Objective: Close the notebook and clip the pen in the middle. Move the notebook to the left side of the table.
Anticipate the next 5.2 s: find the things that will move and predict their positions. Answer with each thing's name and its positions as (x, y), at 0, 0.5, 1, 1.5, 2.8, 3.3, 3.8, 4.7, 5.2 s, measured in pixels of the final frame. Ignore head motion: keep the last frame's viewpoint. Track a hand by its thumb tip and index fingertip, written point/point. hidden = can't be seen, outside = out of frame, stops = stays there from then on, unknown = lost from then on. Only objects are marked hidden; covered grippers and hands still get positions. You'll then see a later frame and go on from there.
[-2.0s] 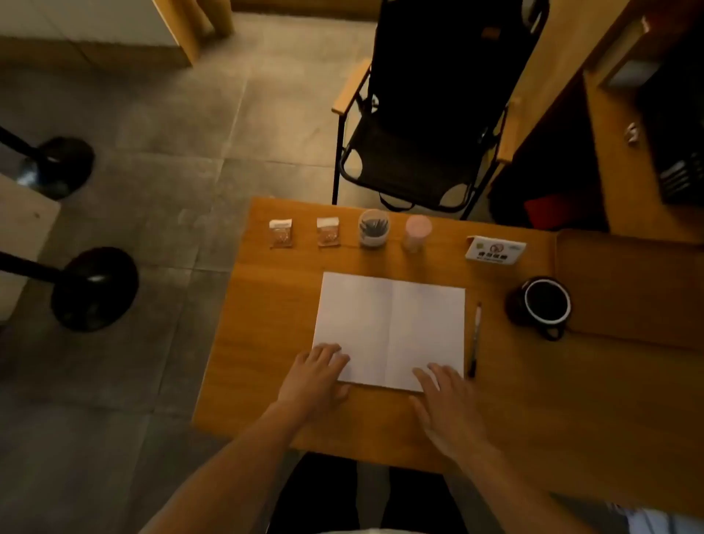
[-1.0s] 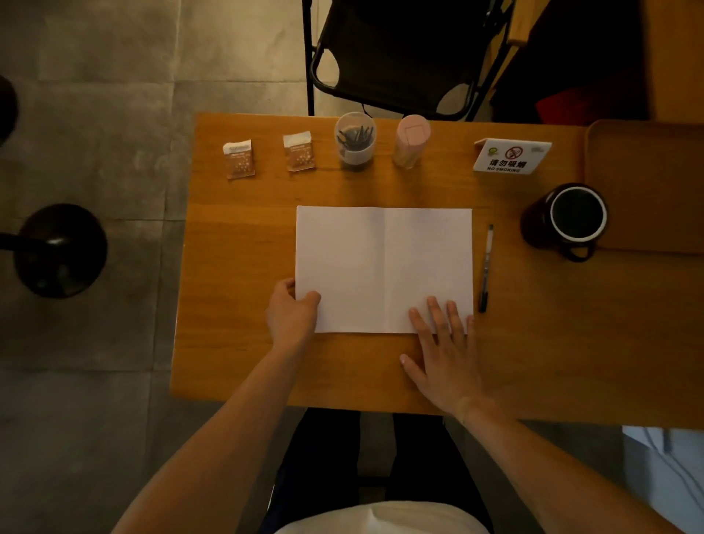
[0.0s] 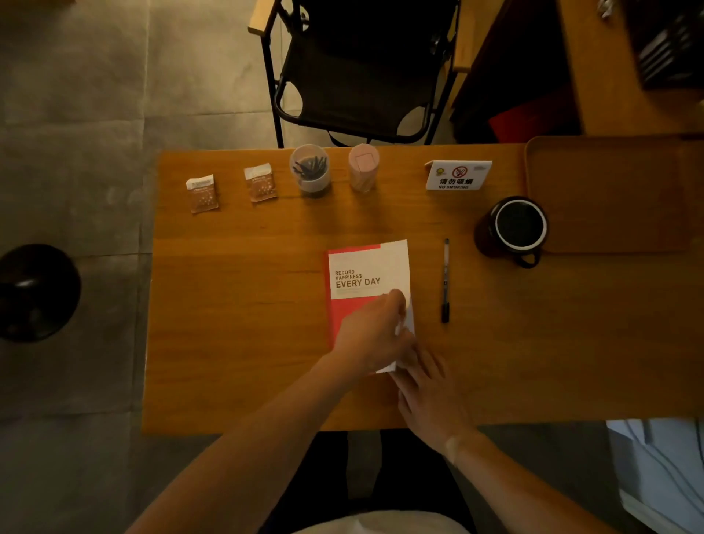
red and white notebook: (368, 304) (374, 305) (377, 311) (377, 315) (381, 331) (386, 334) (380, 332) (390, 339) (389, 340)
black pen: (445, 281) (445, 281) (445, 281) (441, 277) (368, 255) (352, 259) (346, 257) (335, 251) (317, 237)
left hand: (410, 326)/(402, 310) (426, 328)/(410, 310) (353, 294)/(351, 261) (353, 295)/(339, 252) (356, 284)/(352, 276) (357, 282)/(356, 276) (353, 281)/(350, 275) (339, 277)/(334, 267) (337, 338)/(323, 316)
right hand: (398, 400)/(390, 361) (429, 396)/(415, 365) (436, 288)/(452, 263) (432, 273)/(449, 235) (366, 235)/(363, 235) (346, 248)/(345, 248) (343, 254)/(344, 253) (411, 340)/(408, 315) (412, 330)/(408, 306)

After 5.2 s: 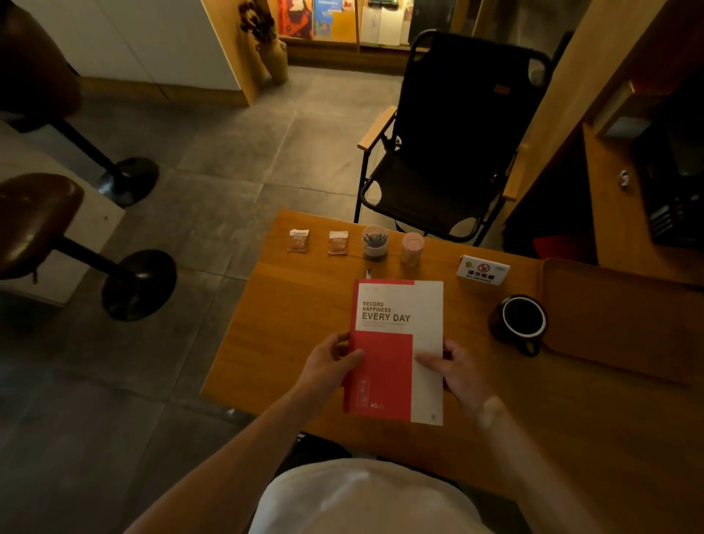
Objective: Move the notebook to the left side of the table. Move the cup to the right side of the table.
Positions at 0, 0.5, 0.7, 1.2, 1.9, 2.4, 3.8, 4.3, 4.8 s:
red and white notebook: (396, 350) (322, 332) (294, 334) (276, 334) (269, 329) (268, 322) (267, 307) stops
black pen: (368, 274) (311, 265) (289, 269) (274, 278) (269, 279) (266, 273) (265, 266) stops
left hand: (362, 346)/(357, 332) (285, 325)/(284, 312) (262, 326)/(262, 313) (248, 328)/(249, 317) (245, 347)/(241, 322) (243, 358)/(240, 324) (247, 367)/(247, 365) (314, 386)/(317, 376) (413, 411)/(409, 394)
right hand: (414, 354)/(416, 340) (335, 336)/(346, 321) (312, 334)/(317, 325) (295, 333)/(302, 326) (282, 353)/(299, 323) (273, 363)/(287, 328) (309, 386)/(313, 372) (377, 422)/(382, 418) (511, 473)/(507, 456)

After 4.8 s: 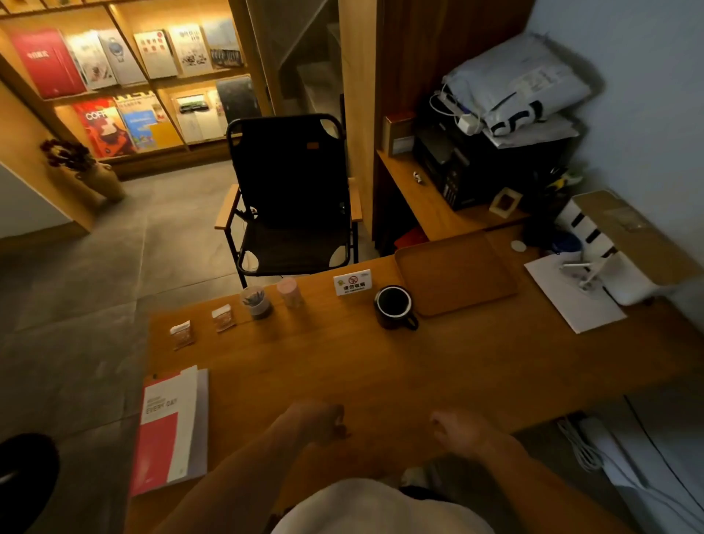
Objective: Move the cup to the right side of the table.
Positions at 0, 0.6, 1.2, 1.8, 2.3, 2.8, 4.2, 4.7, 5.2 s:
black mug: (394, 307) (394, 307) (394, 307) (394, 304) (402, 305) (412, 307) (419, 344) stops
left hand: (343, 426)/(337, 415) (394, 393)/(391, 380) (415, 351)/(415, 334) (414, 330)/(421, 324) unknown
right hand: (434, 426)/(430, 416) (471, 406)/(463, 397) (442, 409)/(455, 375) (434, 403)/(454, 373) (434, 403)/(454, 373) (436, 401)/(454, 370) (436, 401)/(454, 371) (435, 400)/(454, 370) (454, 396)/(469, 365)

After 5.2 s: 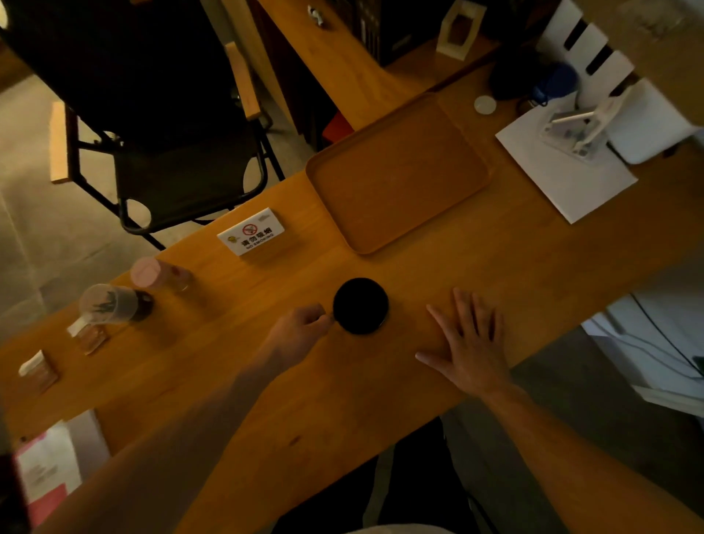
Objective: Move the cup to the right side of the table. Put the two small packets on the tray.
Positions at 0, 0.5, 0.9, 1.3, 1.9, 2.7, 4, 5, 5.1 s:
black mug: (361, 306) (409, 279) (469, 235) (499, 212) (511, 205) stops
left hand: (332, 314)/(324, 331) (384, 282)/(377, 300) (443, 239)/(437, 256) (478, 216)/(470, 237) (493, 211)/(483, 231) (487, 225)/(466, 230) (238, 411)/(236, 399) (143, 446)/(145, 439) (132, 445)/(134, 437)
right hand: (418, 355)/(434, 305) (498, 293)/(523, 250) (530, 263)/(553, 235) (532, 262)/(555, 234) (532, 264)/(555, 233) (531, 264)/(554, 233) (330, 353)/(330, 331) (217, 369)/(215, 355) (207, 369)/(205, 354)

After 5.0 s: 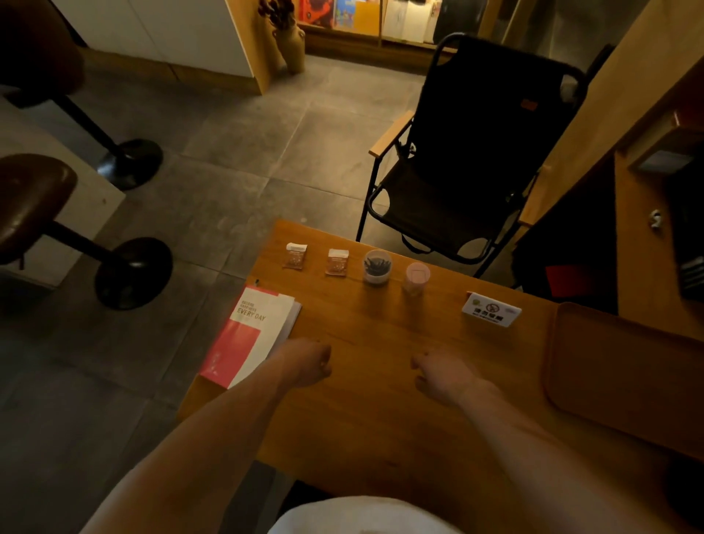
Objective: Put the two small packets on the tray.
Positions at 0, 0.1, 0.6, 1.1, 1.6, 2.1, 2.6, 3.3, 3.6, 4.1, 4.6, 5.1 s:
small clear packet with white top: (295, 255) (295, 255) (295, 255) (295, 255) (299, 256) (297, 256) (292, 265) (316, 333) (366, 398) (468, 506) outside (573, 486)
small clear packet with white top: (337, 262) (337, 262) (337, 262) (337, 262) (334, 261) (328, 265) (327, 288) (373, 358) (423, 447) outside outside outside
left hand: (331, 365)/(326, 359) (328, 359)/(325, 353) (297, 301)/(296, 300) (286, 264)/(290, 249) (292, 259)/(299, 238) (295, 257)/(295, 244) (290, 266)/(292, 263) (320, 334)/(324, 327) (363, 402)/(371, 387) (468, 510)/(477, 495) outside (575, 486)/(574, 462)
right hand: (416, 374)/(412, 361) (411, 368)/(409, 355) (356, 328)/(356, 314) (327, 272)/(323, 254) (333, 264)/(332, 244) (326, 266)/(326, 256) (320, 287)/(321, 283) (367, 366)/(377, 352) (415, 455)/(431, 442) outside outside outside

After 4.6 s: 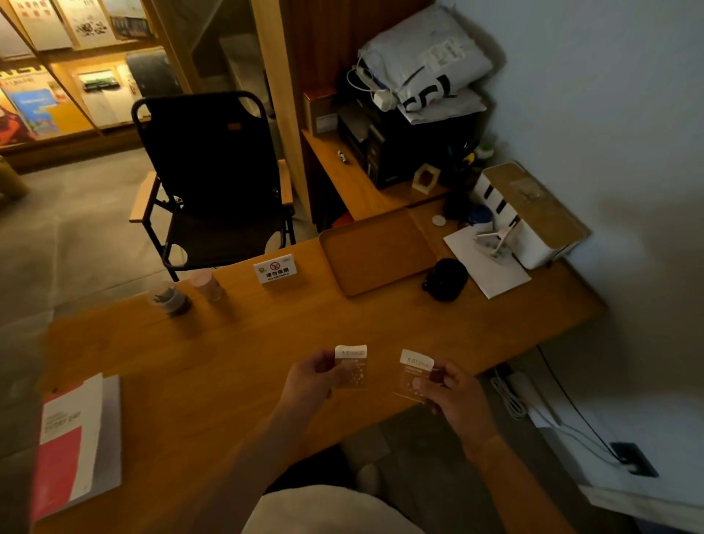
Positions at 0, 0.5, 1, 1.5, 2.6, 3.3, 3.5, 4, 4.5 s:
small clear packet with white top: (351, 366) (334, 320) (316, 297) (341, 265) (339, 254) (342, 249) (341, 249) (335, 240) (333, 235)
small clear packet with white top: (414, 373) (385, 320) (360, 284) (381, 253) (357, 250) (357, 244) (357, 242) (354, 236) (350, 229)
left hand: (349, 362)/(347, 354) (332, 320)/(327, 309) (313, 299)/(308, 289) (337, 268)/(333, 261) (335, 254)/(331, 252) (346, 262)/(338, 252) (354, 275)/(342, 261) (353, 265)/(336, 251) (351, 261)/(334, 244)
right hand: (414, 381)/(417, 364) (383, 327)/(385, 313) (362, 285)/(362, 276) (383, 252)/(381, 244) (359, 250)/(358, 245) (363, 262)/(357, 247) (362, 271)/(356, 250) (358, 267)/(353, 244) (354, 257)/(348, 237)

